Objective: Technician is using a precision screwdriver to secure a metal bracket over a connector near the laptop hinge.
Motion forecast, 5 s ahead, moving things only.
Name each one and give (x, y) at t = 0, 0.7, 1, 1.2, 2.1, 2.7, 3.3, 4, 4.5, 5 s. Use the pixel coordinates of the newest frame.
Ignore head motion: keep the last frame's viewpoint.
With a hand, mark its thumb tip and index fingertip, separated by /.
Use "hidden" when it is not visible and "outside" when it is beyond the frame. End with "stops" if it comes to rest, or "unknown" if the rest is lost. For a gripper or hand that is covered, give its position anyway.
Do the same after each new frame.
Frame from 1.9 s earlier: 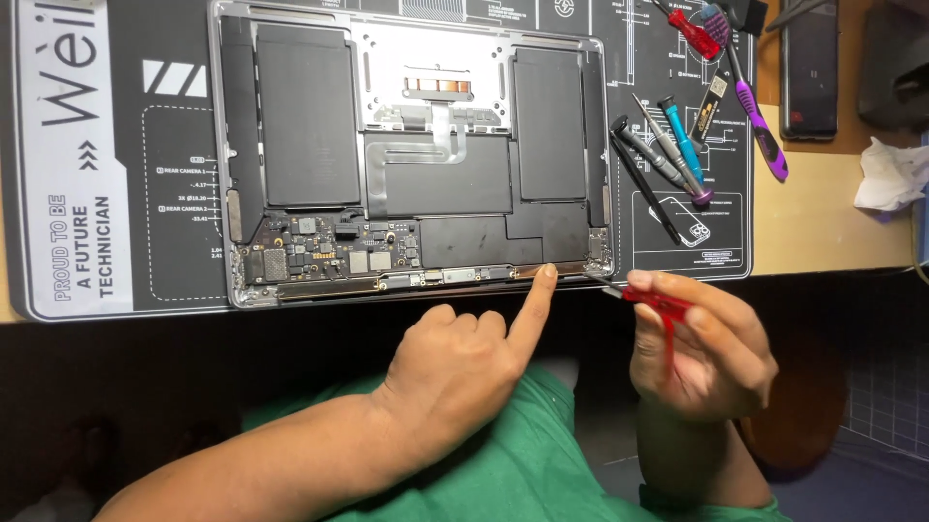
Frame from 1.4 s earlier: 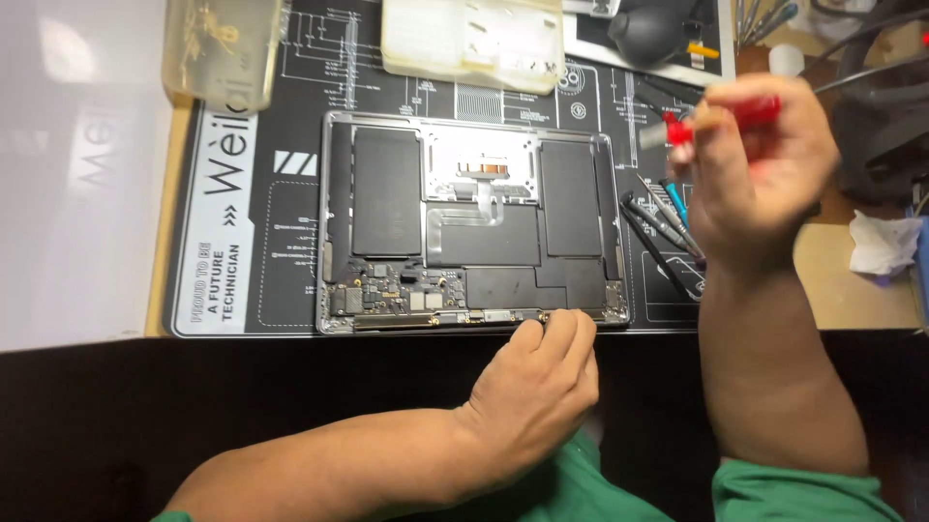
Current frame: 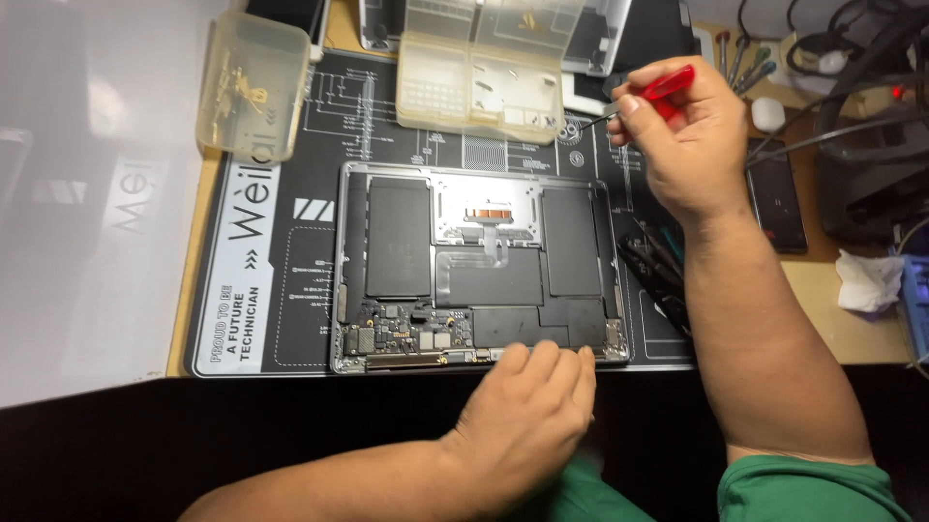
red-handled precision screwdriver: (649, 94) (644, 96) (607, 120) (605, 124) (749, 242) (725, 290) (714, 302) (670, 283) stops
left hand: (574, 381)/(590, 353) (538, 155)/(542, 135) (529, 179)/(532, 148) (525, 169)/(531, 161) (527, 197)/(530, 190) (578, 245)/(581, 239) (598, 298)/(609, 263) (583, 280)/(586, 276) stops
right hand: (624, 99)/(635, 85) (621, 98)/(629, 80) (589, 127)/(597, 102) (587, 131)/(595, 106) (734, 242)/(748, 229) (715, 287)/(730, 279) (693, 302)/(727, 282) (654, 281)/(680, 264) (651, 281)/(675, 265) (651, 274)/(673, 270)

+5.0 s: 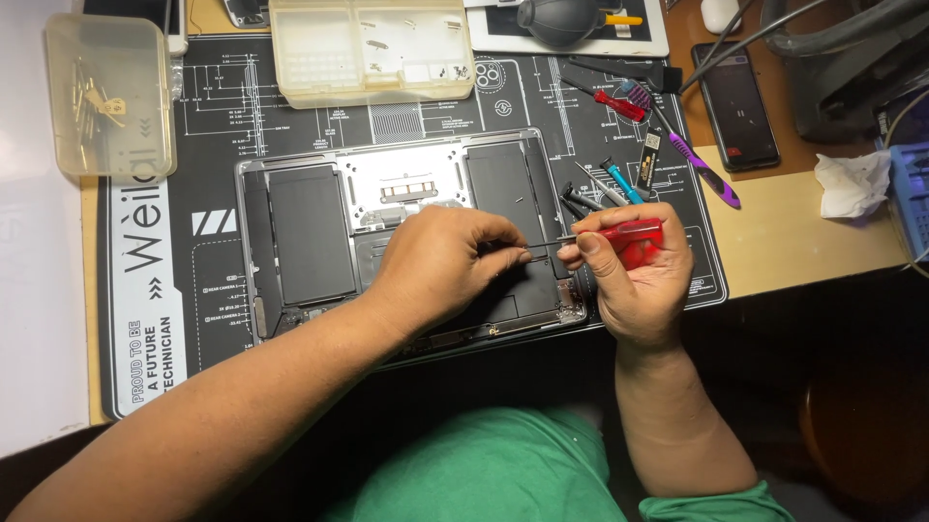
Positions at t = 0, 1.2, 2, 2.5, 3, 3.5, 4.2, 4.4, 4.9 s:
red-handled precision screwdriver: (607, 235) (601, 279) (579, 295) (543, 314) (539, 314) (532, 321) (523, 351) stops
tiny silver screw: hidden (517, 295) (509, 318) (490, 327) (486, 327) (480, 330) hidden hidden hidden
left hand: (512, 252)/(521, 246) (473, 382)/(517, 326) (507, 378)/(516, 329) (477, 387)/(515, 330) (477, 385)/(515, 329) (478, 386)/(515, 330) (517, 386)/(514, 342) (517, 384)/(513, 348) (514, 379)/(516, 332)
right hand: (583, 230)/(609, 221) (585, 285)/(660, 255) (571, 301)/(628, 269) (536, 327)/(576, 298) (531, 325)/(571, 299) (528, 332)/(565, 311) (531, 362)/(536, 354) (517, 363)/(531, 367) (528, 391)/(544, 361)

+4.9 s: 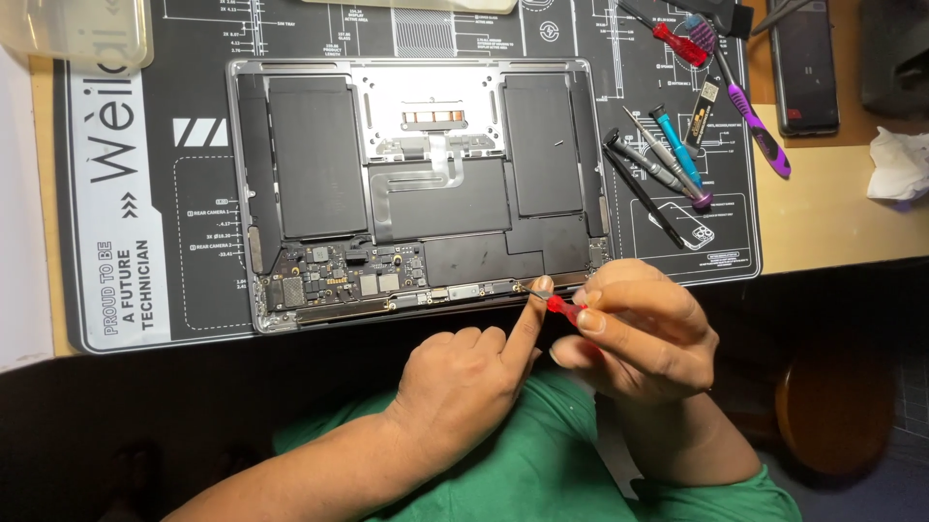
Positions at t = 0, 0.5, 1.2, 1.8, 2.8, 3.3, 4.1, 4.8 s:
red-handled precision screwdriver: (566, 309) (566, 298) (563, 300) (566, 292) (564, 288) (562, 301) (563, 297) (680, 119)
left hand: (531, 340)/(539, 289) (523, 341)/(540, 292) (494, 345)/(541, 291) (491, 344)/(540, 288) (493, 344)/(541, 289) (503, 335)/(540, 292) (504, 329)/(545, 286) (532, 375)/(529, 298)
right hand: (563, 356)/(586, 325) (593, 312)/(597, 294) (589, 309)/(595, 298) (579, 307)/(608, 295) (585, 332)/(606, 296) (567, 317)/(586, 309) (570, 307)/(591, 303) (659, 117)/(682, 98)

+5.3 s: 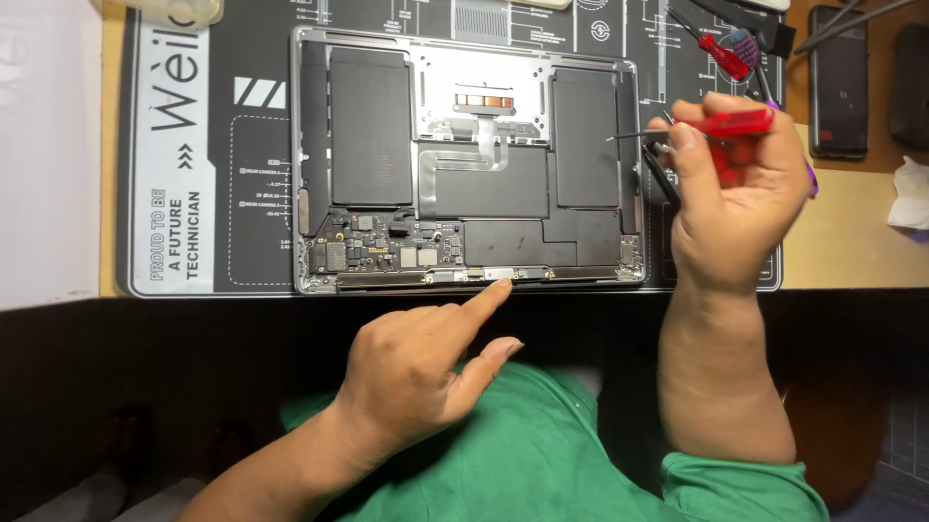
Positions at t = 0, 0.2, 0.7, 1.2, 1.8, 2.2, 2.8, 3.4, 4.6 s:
red-handled precision screwdriver: (704, 128) (691, 175) (521, 219) stops
tiny silver screw: (610, 139) (576, 163) hidden hidden hidden hidden hidden hidden hidden
left hand: (511, 338)/(502, 283) (482, 316)/(472, 278) (433, 246)/(420, 212) (424, 235)/(418, 235) (423, 235)/(420, 238) (427, 239)/(425, 236) stops
right hand: (681, 123)/(708, 109) (673, 174)/(708, 152) (506, 232)/(528, 204) (503, 229)/(524, 202) (499, 231)/(520, 207) (497, 233)/(519, 203) (499, 230)/(521, 204) (500, 233)/(517, 204) (493, 230)/(518, 202)

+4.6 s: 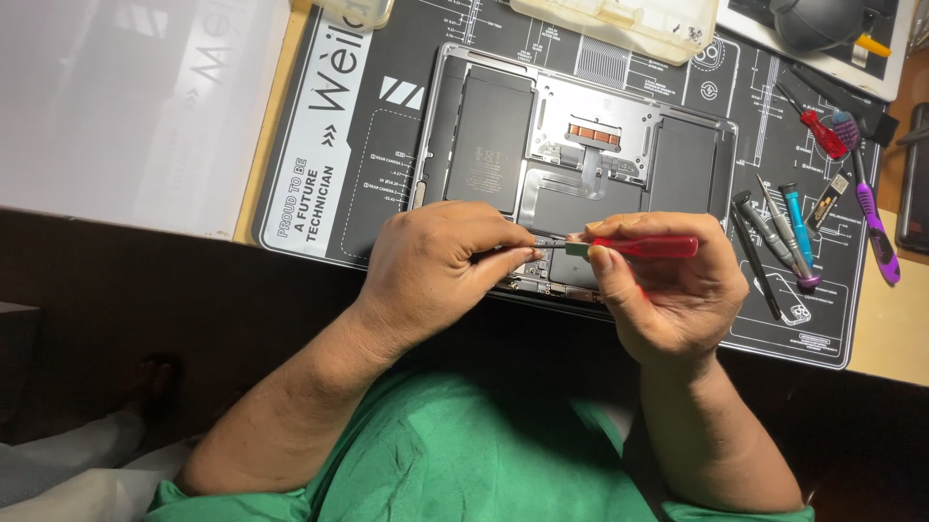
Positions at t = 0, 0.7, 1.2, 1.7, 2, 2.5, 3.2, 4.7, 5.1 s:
red-handled precision screwdriver: (621, 248) (648, 279) (610, 288) (606, 288) (609, 289) (618, 287) (623, 279) (626, 290) (664, 316)
left hand: (535, 248)/(533, 245) (489, 272)/(478, 263) (455, 279)/(471, 272) (455, 266)/(482, 265) (467, 262)/(486, 270) (490, 266)/(490, 261) (501, 266)/(495, 268) (495, 269)/(501, 276) (487, 293)/(503, 281)
right hand: (596, 251)/(627, 231) (622, 278)/(672, 255) (590, 286)/(623, 266) (586, 295)/(619, 266) (588, 296)/(620, 267) (596, 289)/(625, 266) (603, 286)/(631, 257) (608, 291)/(642, 269) (634, 322)/(692, 300)

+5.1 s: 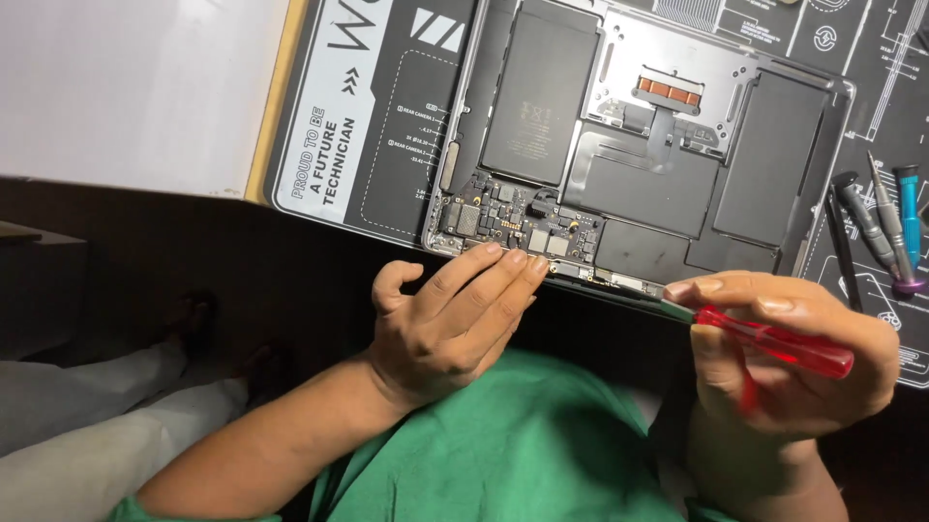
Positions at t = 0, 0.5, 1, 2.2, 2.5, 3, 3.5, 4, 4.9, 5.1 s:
red-handled precision screwdriver: (737, 329) (718, 333) (692, 317) (617, 294) (614, 297) (580, 303) (568, 299) (562, 292) hidden hidden
left hand: (524, 281)/(543, 268) (535, 322)/(529, 266) (496, 290)/(529, 265) (512, 297)/(525, 260) (513, 297)/(525, 260) (514, 305)/(526, 261) (507, 290)/(521, 267) stops
right hand: (697, 330)/(780, 314) (676, 330)/(757, 315) (661, 307)/(733, 292) (600, 294)/(656, 280) (596, 298)/(651, 285) (572, 314)/(590, 314) (572, 341)/(602, 314) (622, 304)/(635, 341) (653, 309)/(636, 320) (628, 321)/(622, 333)

